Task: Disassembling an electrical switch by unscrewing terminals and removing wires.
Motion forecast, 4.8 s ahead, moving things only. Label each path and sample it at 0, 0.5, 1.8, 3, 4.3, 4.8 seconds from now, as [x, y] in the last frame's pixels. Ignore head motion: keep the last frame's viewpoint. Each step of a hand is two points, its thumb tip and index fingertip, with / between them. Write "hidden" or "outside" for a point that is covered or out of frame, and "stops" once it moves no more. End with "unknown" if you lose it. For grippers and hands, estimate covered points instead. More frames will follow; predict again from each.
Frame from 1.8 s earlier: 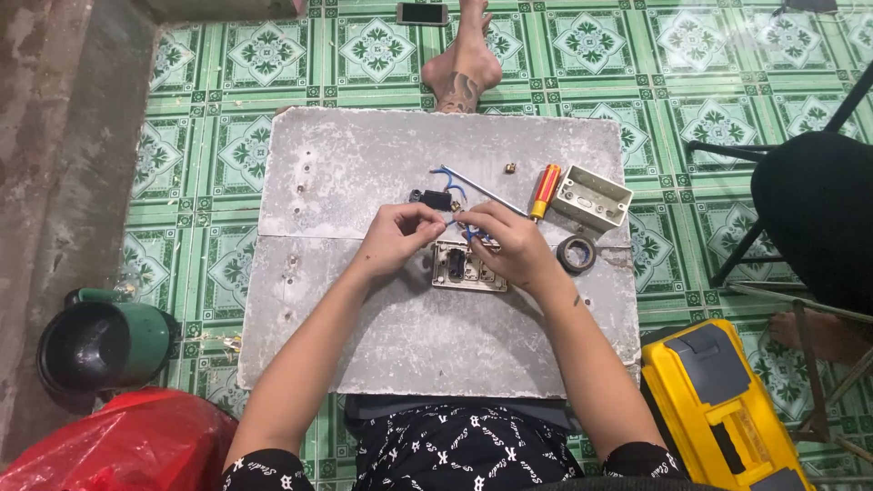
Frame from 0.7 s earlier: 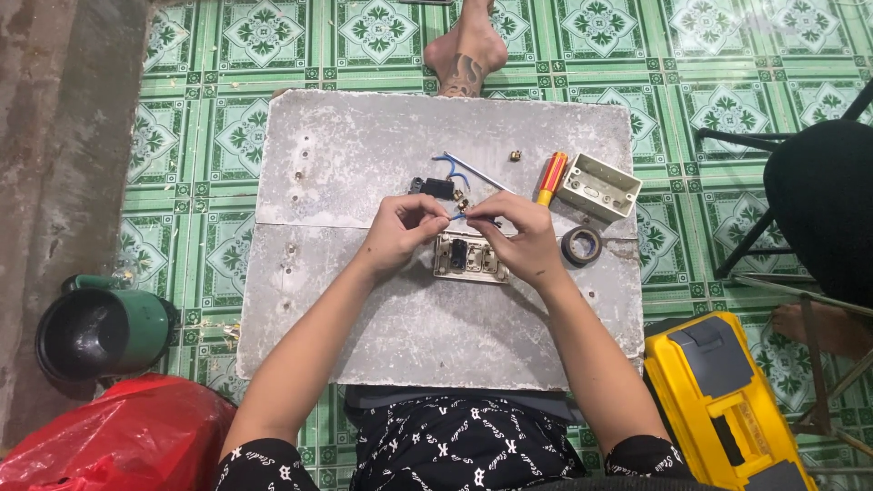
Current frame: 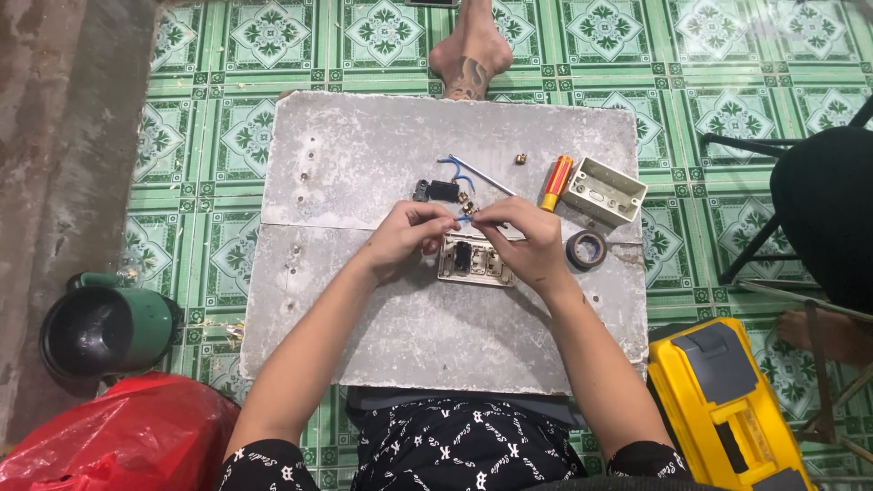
short blue wire: [464, 220] [465, 221] [460, 239] [463, 241] [469, 238] [470, 224]
left hand: [452, 222]/[460, 229] [452, 225]/[459, 232] [451, 229]/[458, 233] [457, 281]/[463, 245] [461, 281]/[469, 241] [458, 266]/[467, 223]
right hand: [476, 217]/[471, 221] [476, 218]/[473, 225] [467, 244]/[464, 241] [473, 248]/[468, 244] [496, 230]/[496, 226] [509, 209]/[513, 206]

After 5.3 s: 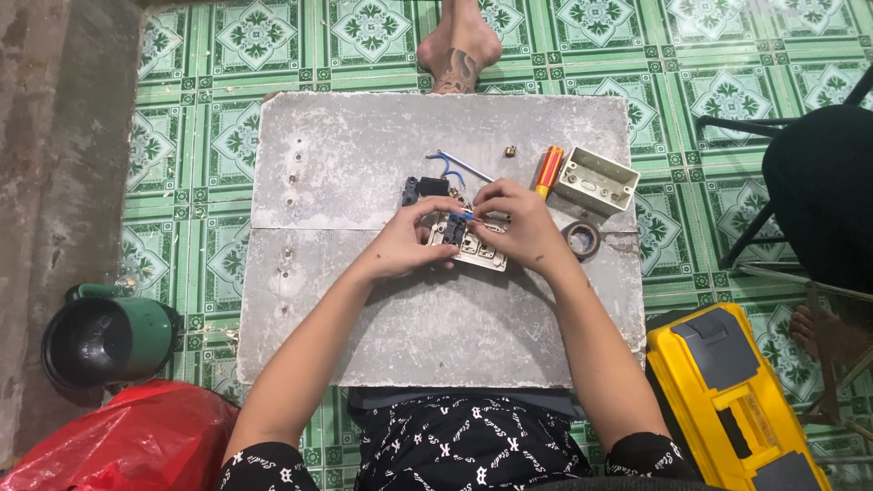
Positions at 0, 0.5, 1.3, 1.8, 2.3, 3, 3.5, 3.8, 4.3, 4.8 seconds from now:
white switch and socket plate: [469, 241] [467, 235] [475, 237] [473, 236] [474, 239] [465, 220] [452, 205] [445, 203] [418, 175] [412, 168]
short blue wire: [465, 215] [473, 214] [467, 210] [466, 211] [465, 212] [449, 202] [431, 187] [423, 185] [388, 164] [382, 159]
long metal screwdriver shaft: [472, 170] [472, 170] [472, 170] [472, 170] [472, 170] [472, 170] [472, 170] [472, 170] [481, 186] [479, 187]
left hand: [455, 256]/[462, 214] [463, 236]/[461, 202] [462, 222]/[465, 205] [460, 219]/[463, 206] [462, 217]/[466, 208] [448, 207]/[452, 196] [431, 194]/[434, 183] [427, 191]/[430, 182] [391, 168]/[393, 160] [382, 164]/[382, 156]
right hand: [476, 226]/[476, 219] [471, 225]/[470, 214] [471, 218]/[469, 211] [475, 216]/[470, 210] [476, 219]/[471, 211] [514, 175]/[508, 174] [504, 196]/[500, 181] [504, 198]/[499, 182] [502, 200]/[496, 186] [493, 201]/[492, 182]

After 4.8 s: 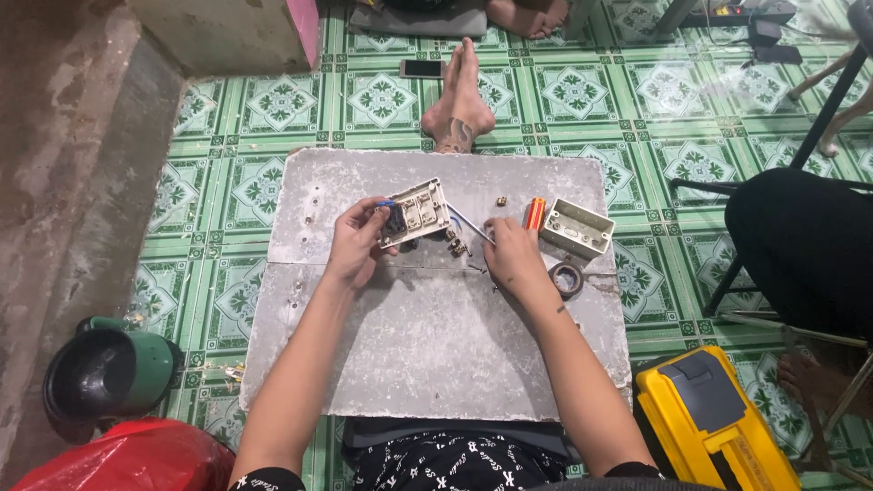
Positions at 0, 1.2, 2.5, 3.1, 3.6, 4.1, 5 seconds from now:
white switch and socket plate: [413, 213] [434, 234] [451, 258] [452, 262] stops
short blue wire: [387, 205] [409, 222] [429, 241] [429, 243] stops
long metal screwdriver shaft: [472, 228] [550, 197] [508, 218] [500, 221] stops
left hand: [387, 208]/[388, 202] [412, 226]/[414, 219] [431, 245]/[435, 238] [427, 246]/[431, 240] [429, 247]/[435, 239] [430, 247]/[437, 239] [436, 249]/[442, 241]
right hand: [486, 247]/[484, 229] [553, 200]/[545, 194] [526, 216]/[524, 210] [518, 222]/[530, 216] [515, 222]/[528, 220] [512, 223]/[526, 222] [496, 231]/[533, 198]

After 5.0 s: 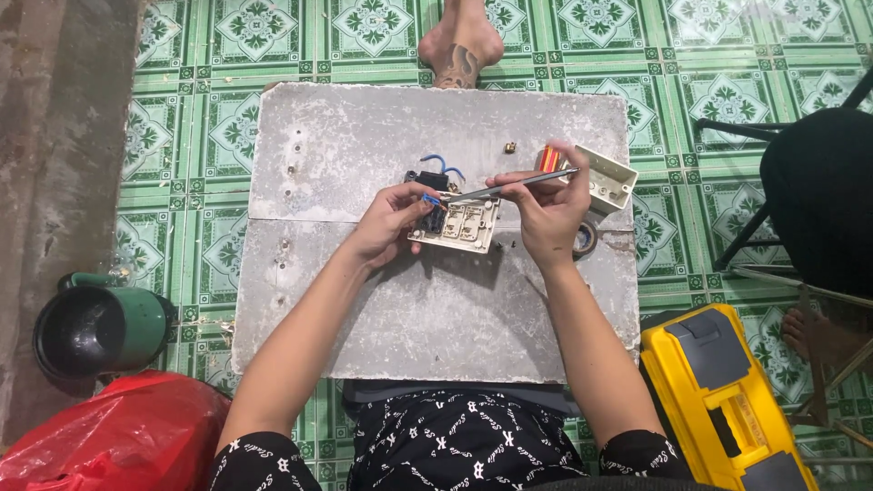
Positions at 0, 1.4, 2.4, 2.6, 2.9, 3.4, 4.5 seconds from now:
white switch and socket plate: [456, 221] [445, 206] stops
long metal screwdriver shaft: [511, 185] [494, 181] [499, 180] [497, 178] [500, 179] [502, 177] [490, 184]
left hand: [434, 202]/[441, 193] [421, 191]/[427, 181] [429, 195]/[436, 187] stops
right hand: [503, 182]/[548, 142] [539, 176]/[549, 149] [549, 168]/[554, 143] [541, 169]/[549, 144] [546, 165]/[554, 139] [543, 166]/[561, 133] [533, 169]/[548, 144]

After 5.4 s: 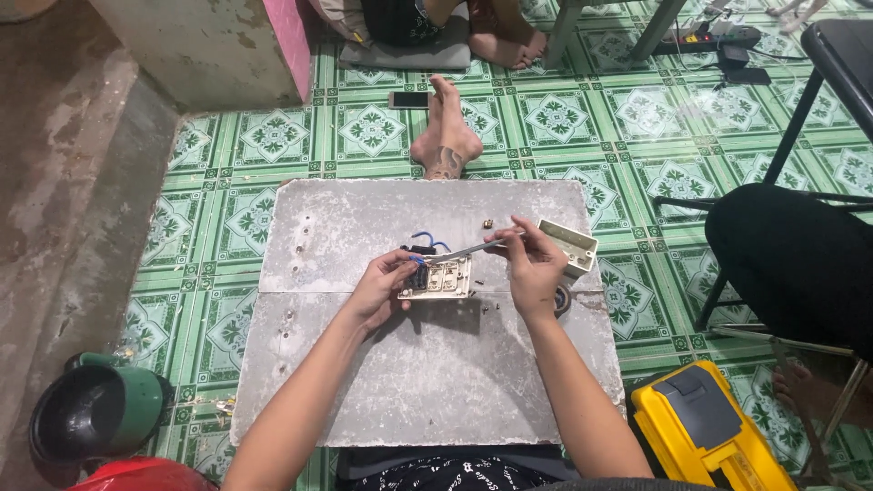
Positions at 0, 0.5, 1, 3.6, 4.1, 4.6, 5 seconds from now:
short blue wire: [416, 261] [417, 261] [416, 263] [406, 275] [408, 277] [404, 273] [404, 268]
long metal screwdriver shaft: [472, 248] [471, 249] [476, 246] hidden hidden [530, 379] [462, 315]

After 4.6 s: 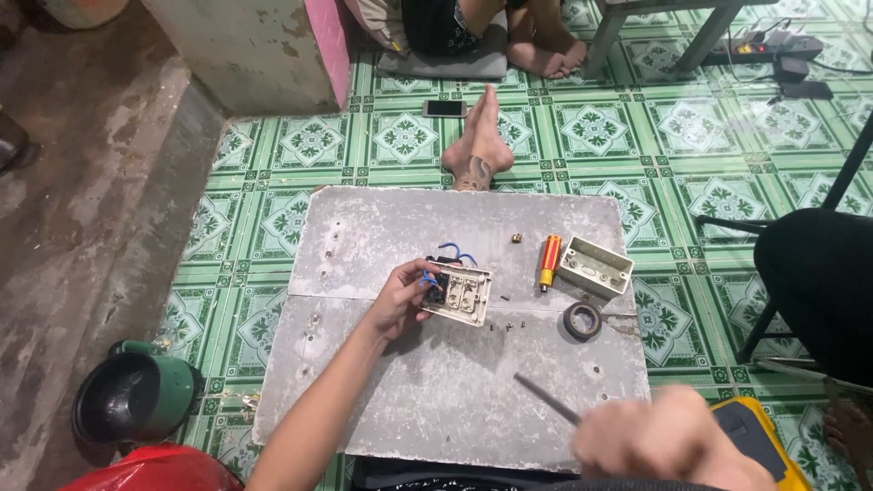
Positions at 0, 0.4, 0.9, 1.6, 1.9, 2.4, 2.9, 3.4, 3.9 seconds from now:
long metal screwdriver shaft: [552, 402] [485, 329] [480, 298] [473, 293] [472, 294] [470, 294] [470, 292] [472, 291] [479, 291]
right hand: outside/[681, 471] [489, 382]/[488, 383] [527, 319]/[536, 328] [527, 304]/[528, 316] [524, 306]/[522, 316] [519, 307]/[517, 317] [520, 305]/[518, 316] [512, 302]/[515, 295] [504, 297]/[513, 301]

